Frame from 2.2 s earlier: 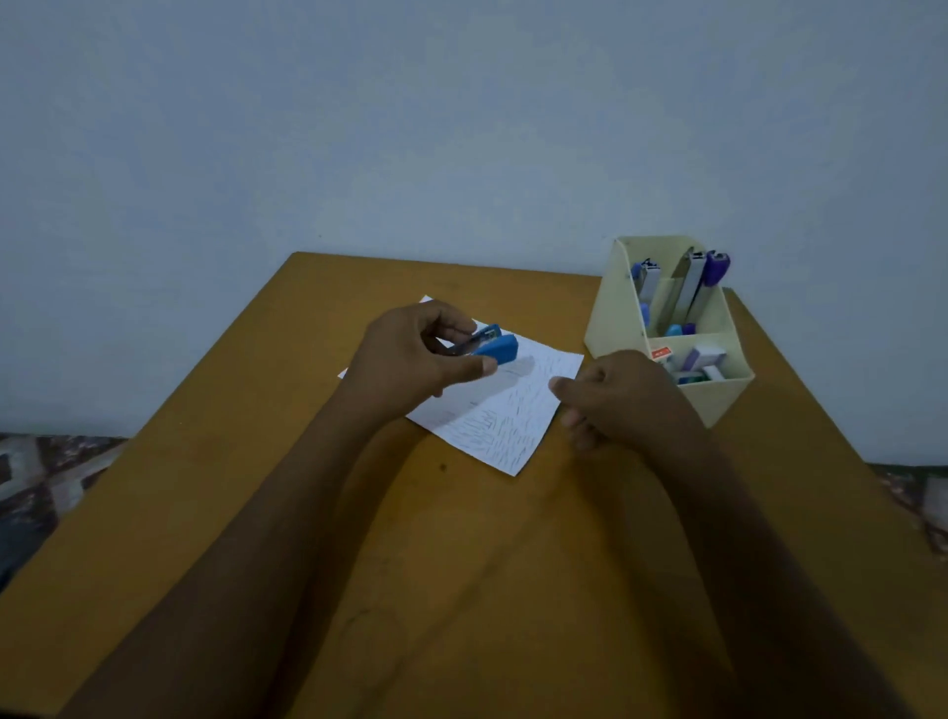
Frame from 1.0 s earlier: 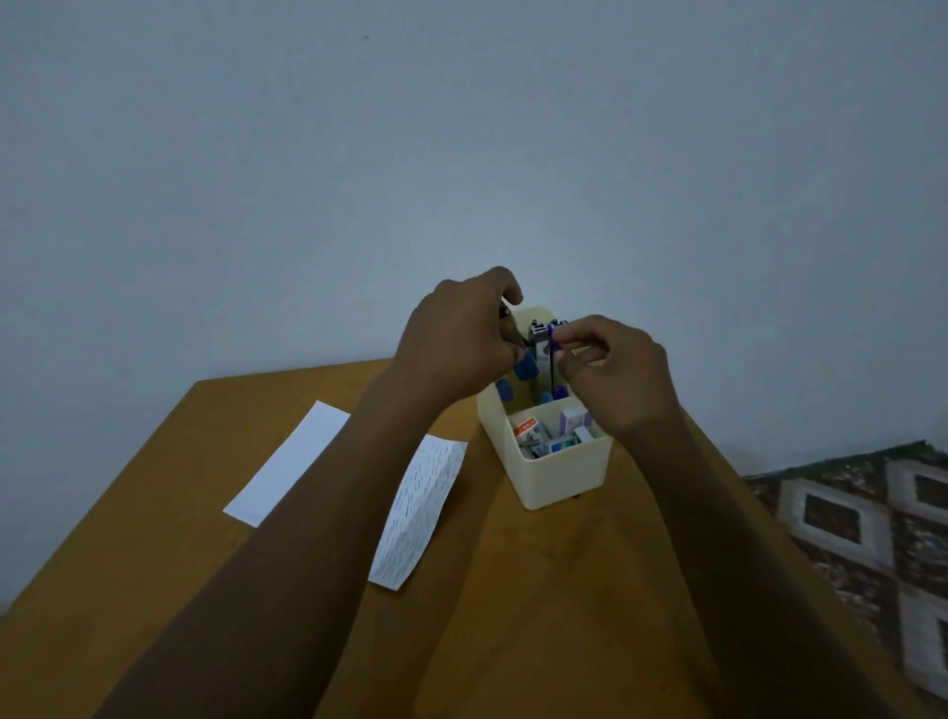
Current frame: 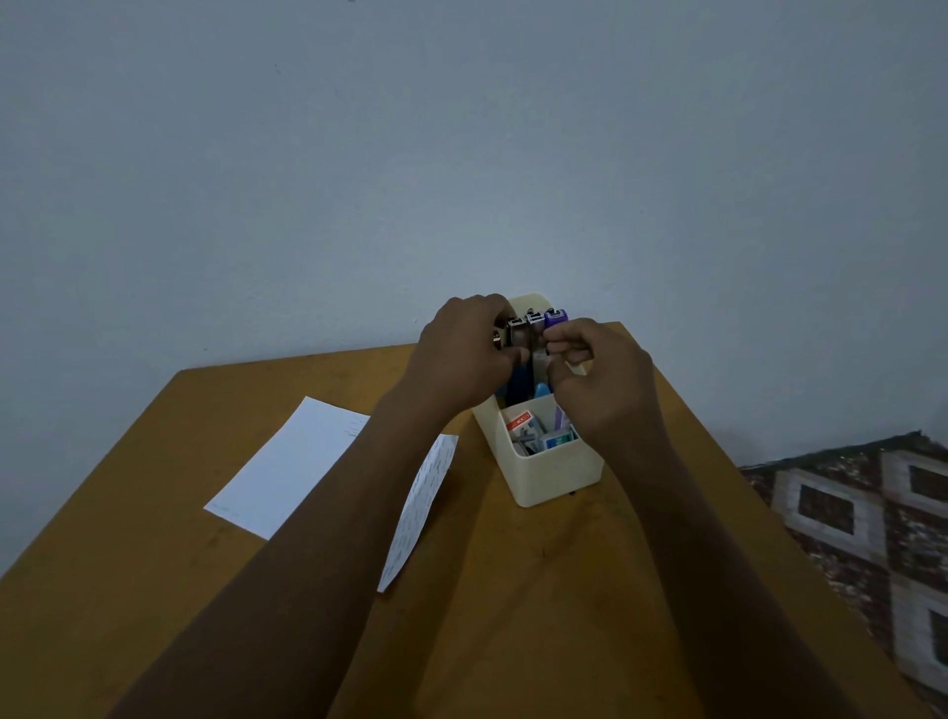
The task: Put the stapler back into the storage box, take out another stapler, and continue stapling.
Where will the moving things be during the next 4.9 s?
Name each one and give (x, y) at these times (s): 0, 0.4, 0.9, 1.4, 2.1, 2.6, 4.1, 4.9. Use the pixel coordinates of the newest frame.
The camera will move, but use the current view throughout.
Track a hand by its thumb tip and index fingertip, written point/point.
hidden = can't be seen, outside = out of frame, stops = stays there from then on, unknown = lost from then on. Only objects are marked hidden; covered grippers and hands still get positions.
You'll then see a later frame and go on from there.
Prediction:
silver stapler with light blue tips: (538, 354) (538, 354) (538, 354) (540, 349) (496, 282) (367, 359) (331, 464) (339, 448)
left hand: (525, 350)/(514, 321) (527, 355)/(512, 325) (520, 360)/(515, 328) (542, 328)/(527, 302) (472, 236)/(472, 239) (319, 335)/(337, 342) (316, 420)/(325, 434) (291, 474)/(296, 468)
right hand: (552, 355)/(549, 328) (549, 358)/(548, 330) (546, 363)/(548, 333) (549, 360)/(554, 327) (511, 329)/(522, 295) (386, 332)/(390, 336) (372, 453)/(370, 445) (408, 416)/(408, 395)

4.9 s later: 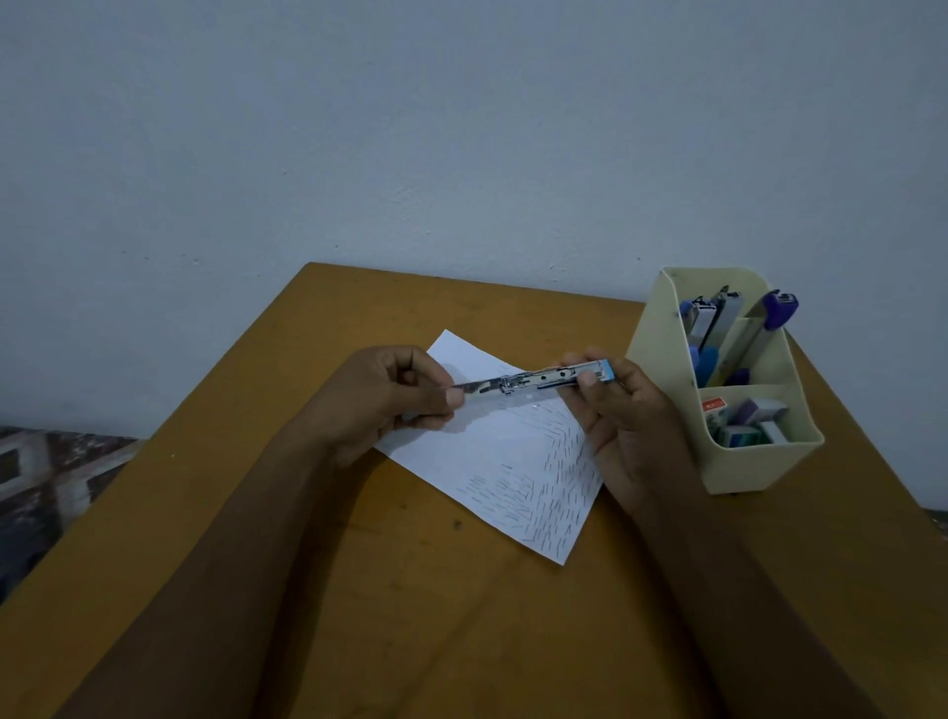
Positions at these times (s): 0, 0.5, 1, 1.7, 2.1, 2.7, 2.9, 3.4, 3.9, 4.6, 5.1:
silver stapler with light blue tips: (507, 385) (521, 417) (538, 412) (533, 412) (541, 420) stops
left hand: (458, 400)/(452, 393) (513, 434)/(510, 415) (539, 420)/(551, 380) (533, 420)/(509, 424) (529, 435)/(544, 382) (529, 437)/(545, 403) (530, 435)/(559, 354) (528, 434)/(551, 379) (529, 437)/(560, 372) (540, 431)/(541, 411) (539, 430)/(533, 425)
right hand: (582, 370)/(584, 347) (591, 368)/(581, 347) (563, 375)/(549, 363) (558, 379)/(543, 364) (578, 370)/(560, 354) (580, 369)/(558, 358) (577, 370)/(551, 354) (575, 371)/(551, 361) (579, 371)/(551, 359) (581, 369)/(556, 363) (577, 374)/(581, 343)

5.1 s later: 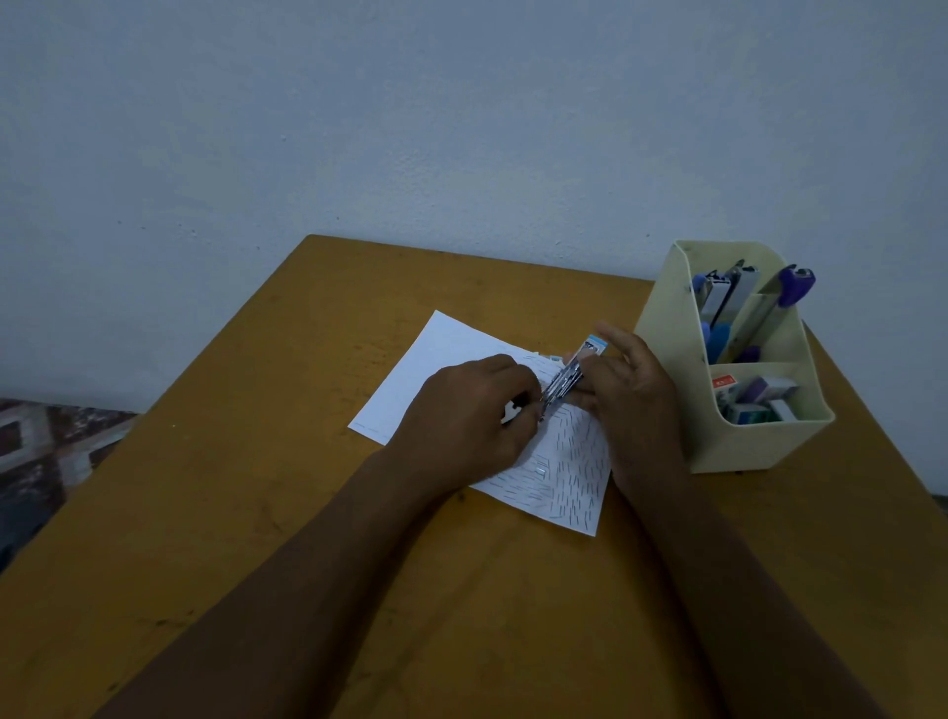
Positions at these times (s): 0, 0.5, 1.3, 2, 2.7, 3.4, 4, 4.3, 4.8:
silver stapler with light blue tips: (552, 394) (509, 440) (514, 446) stops
left hand: (546, 405)/(539, 401) (501, 356)/(508, 345) (744, 466)/(756, 455) outside outside (506, 374)/(519, 376) (491, 367)/(498, 363) (523, 329)/(503, 308) (497, 343)/(517, 343)
right hand: (585, 349)/(590, 318) (565, 380)/(568, 378) (821, 491)/(812, 506) outside outside (602, 384)/(577, 351) (574, 355)/(571, 340) (562, 350)/(556, 335) (556, 379)/(545, 345)

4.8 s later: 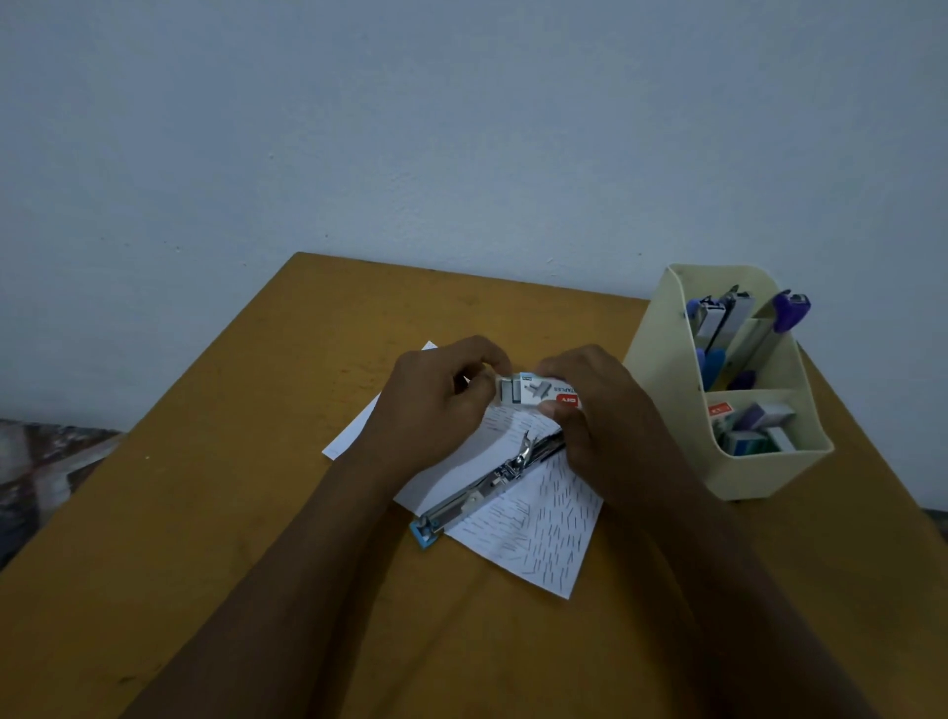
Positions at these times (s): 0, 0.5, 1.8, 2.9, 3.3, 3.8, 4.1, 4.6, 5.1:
silver stapler with light blue tips: (499, 480) (499, 480) (499, 480) (488, 488) (488, 485) (520, 454) (514, 451) stops
small white and red staple box: (542, 391) (548, 393) (577, 399) (568, 399) stops
short strip of staples: hidden hidden (507, 386) (536, 443) (536, 448) (535, 450) (531, 452) hidden hidden
left hand: (487, 370)/(508, 369) (502, 382)/(518, 375) (495, 387)/(499, 373) (543, 478)/(518, 451) (538, 468)/(517, 451) (525, 462)/(511, 449) (516, 455)/(505, 442) (508, 447)/(501, 437) (519, 438)/(505, 435)
right hand: (548, 406)/(536, 370) (561, 429)/(551, 389) (549, 388)/(551, 368) (548, 436)/(535, 430) (548, 438)/(530, 432) (549, 443)/(525, 425) (552, 439)/(513, 433) (548, 443)/(537, 425) (555, 436)/(543, 424)

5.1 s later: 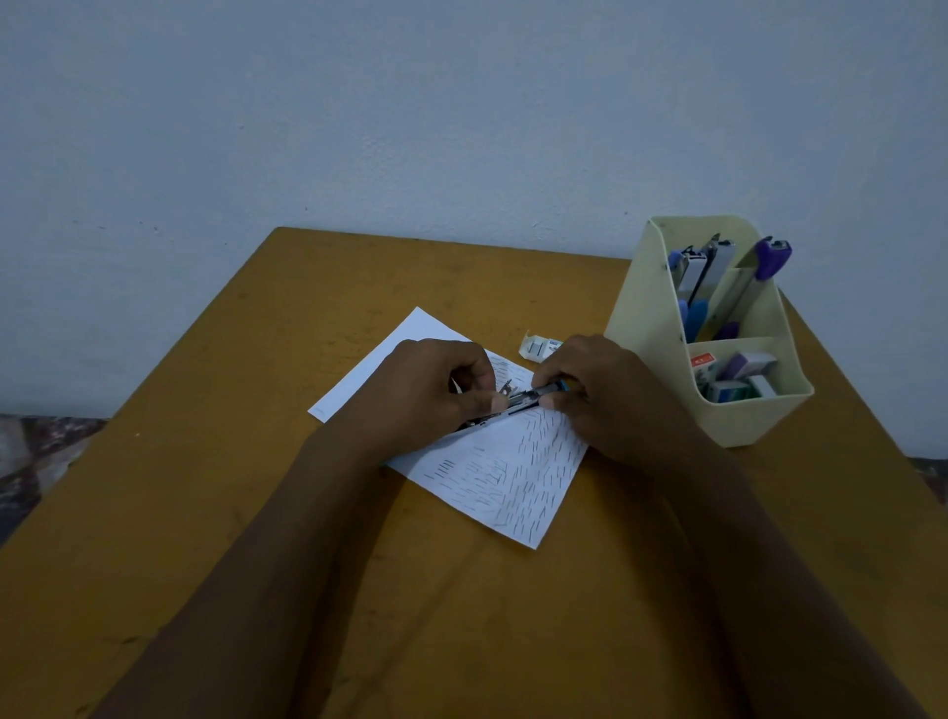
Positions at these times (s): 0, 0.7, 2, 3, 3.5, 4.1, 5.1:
silver stapler with light blue tips: (496, 411) (507, 402) (501, 364) (450, 329) (430, 330) (396, 349) (407, 366)
white paper with rows of staples: (471, 452) (471, 452) (471, 452) (450, 444) (512, 363) (508, 352) (518, 340)
left hand: (506, 398)/(492, 396) (508, 382)/(510, 378) (479, 372)/(463, 330) (463, 353)/(457, 346) (424, 353)/(418, 361) (412, 371)/(397, 370) (435, 341)/(439, 360)
right hand: (543, 396)/(530, 385) (541, 392)/(530, 388) (555, 344)/(567, 318) (467, 403)/(506, 363) (556, 342)/(577, 335) (564, 335)/(578, 320) (570, 332)/(575, 317)

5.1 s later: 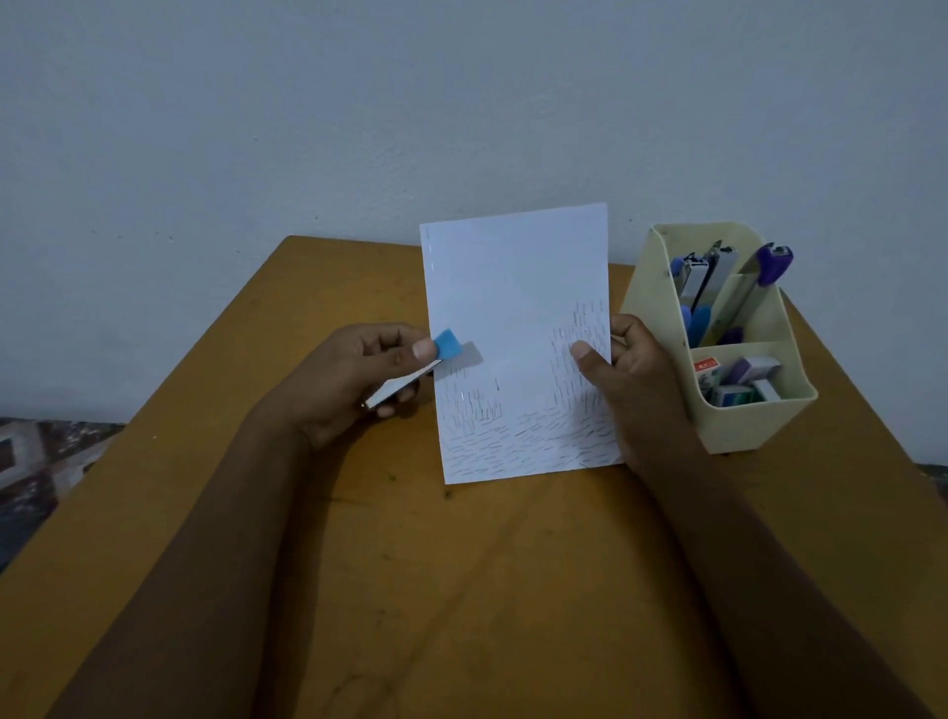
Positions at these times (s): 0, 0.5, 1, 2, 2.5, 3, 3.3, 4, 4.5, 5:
silver stapler with light blue tips: (415, 371) (443, 382) (458, 409) (477, 398) (479, 399) (476, 395) (472, 389) (467, 397) (471, 394) (470, 385)
white paper with rows of staples: (523, 345) (511, 348) stops
left hand: (443, 346)/(446, 365) (464, 369)/(477, 384) (482, 438)/(491, 382) (491, 400)/(486, 371) (493, 404)/(484, 376) (488, 398)/(480, 384) (485, 396)/(473, 372) (482, 401)/(479, 396) (485, 397)/(476, 393) (484, 391)/(474, 391)
right hand: (575, 338)/(580, 322) (567, 338)/(573, 323) (568, 338)/(575, 322) (557, 346)/(563, 330) stops

